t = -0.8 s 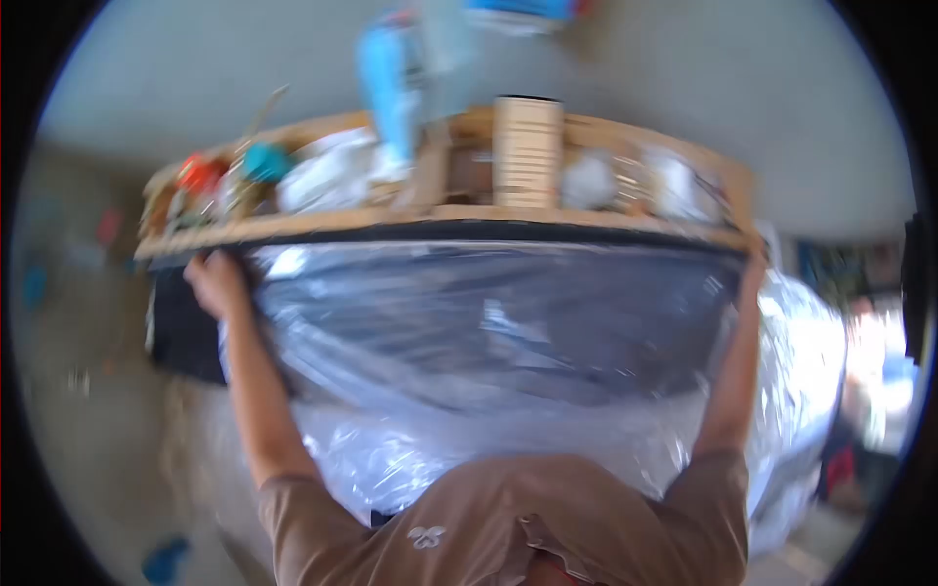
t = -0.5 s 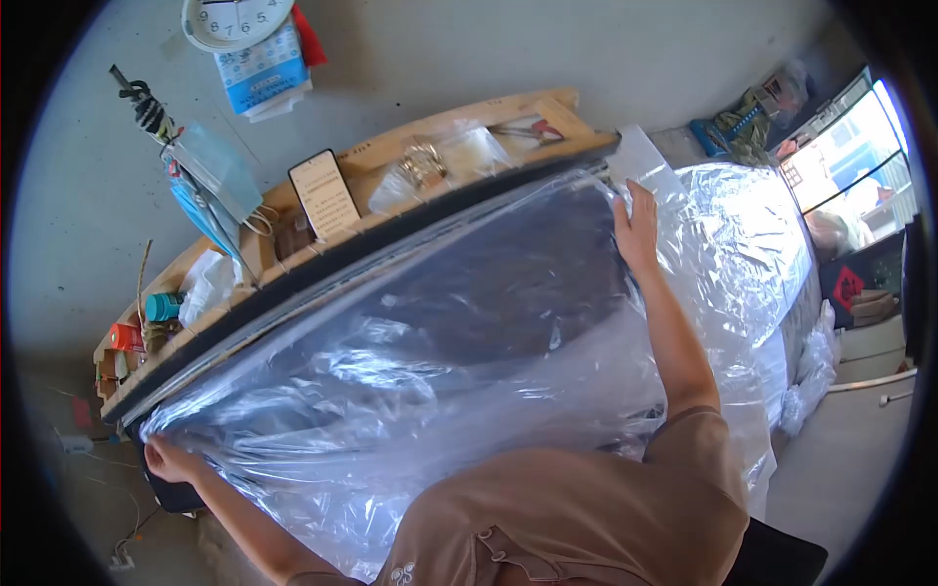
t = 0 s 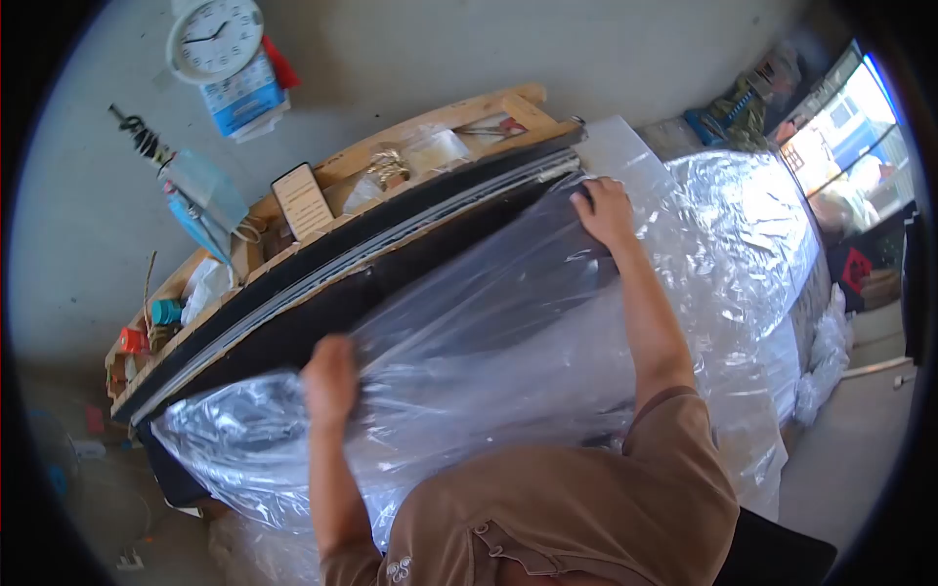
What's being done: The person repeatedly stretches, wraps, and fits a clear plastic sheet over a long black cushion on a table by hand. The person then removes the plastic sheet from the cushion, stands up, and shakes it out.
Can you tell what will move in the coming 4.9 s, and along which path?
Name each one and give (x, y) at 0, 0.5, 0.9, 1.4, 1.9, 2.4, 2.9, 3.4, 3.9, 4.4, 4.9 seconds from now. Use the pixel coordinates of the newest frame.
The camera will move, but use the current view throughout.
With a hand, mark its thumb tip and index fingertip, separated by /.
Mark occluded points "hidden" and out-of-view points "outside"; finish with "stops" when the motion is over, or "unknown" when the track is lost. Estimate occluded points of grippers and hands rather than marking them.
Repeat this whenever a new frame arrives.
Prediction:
clear plastic sheet: (462, 359) (445, 402) (425, 397) (372, 362) (373, 371) (374, 452) outside (351, 502) (359, 526) (344, 551) outside
left hand: (342, 346)/(345, 348) (231, 496)/(230, 496) (223, 507)/(214, 501) (179, 369)/(174, 379) (188, 379)/(183, 377) (254, 524)/(249, 524) outside (417, 484)/(396, 473) (313, 585)/(307, 581) outside outside
right hand: (580, 199)/(588, 184) (506, 295)/(512, 251) (495, 232)/(497, 227) (530, 166)/(539, 166) (537, 164)/(546, 162) (667, 271)/(668, 244) (305, 576)/(257, 538) (339, 536)/(323, 542) (349, 530)/(353, 526) (292, 506)/(289, 501) (317, 573)/(329, 561)

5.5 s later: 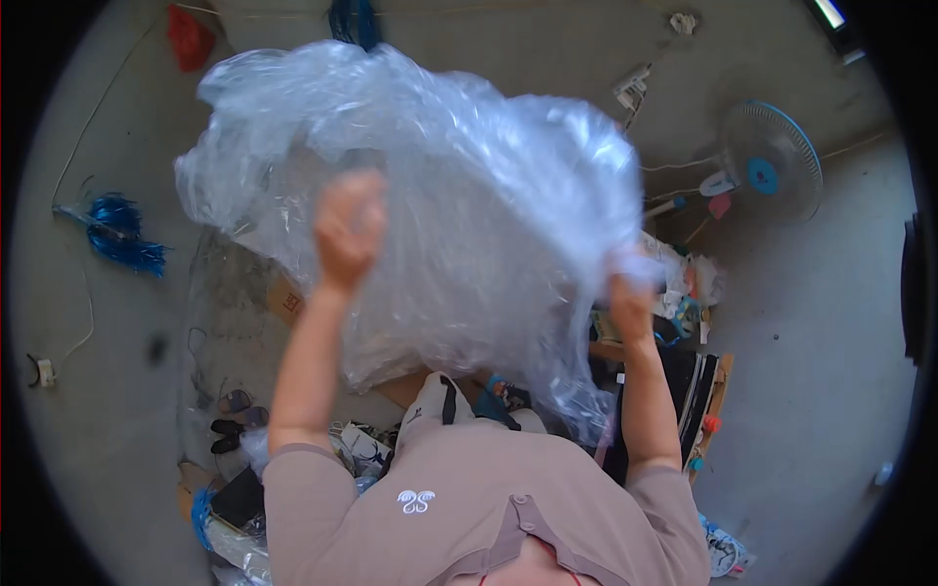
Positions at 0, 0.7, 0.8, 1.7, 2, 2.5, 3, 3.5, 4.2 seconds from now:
clear plastic sheet: (432, 190) (511, 258) (535, 276) (536, 352) (548, 390) (619, 341) (505, 302) (392, 314) (383, 235)
left hand: (378, 207)/(378, 184) (373, 297)/(375, 300) (401, 258)/(393, 284) (396, 294)/(396, 295) (458, 153)/(467, 152) (154, 442)/(137, 392) (112, 391)/(102, 353) (80, 433)/(72, 410) (114, 353)/(117, 351)

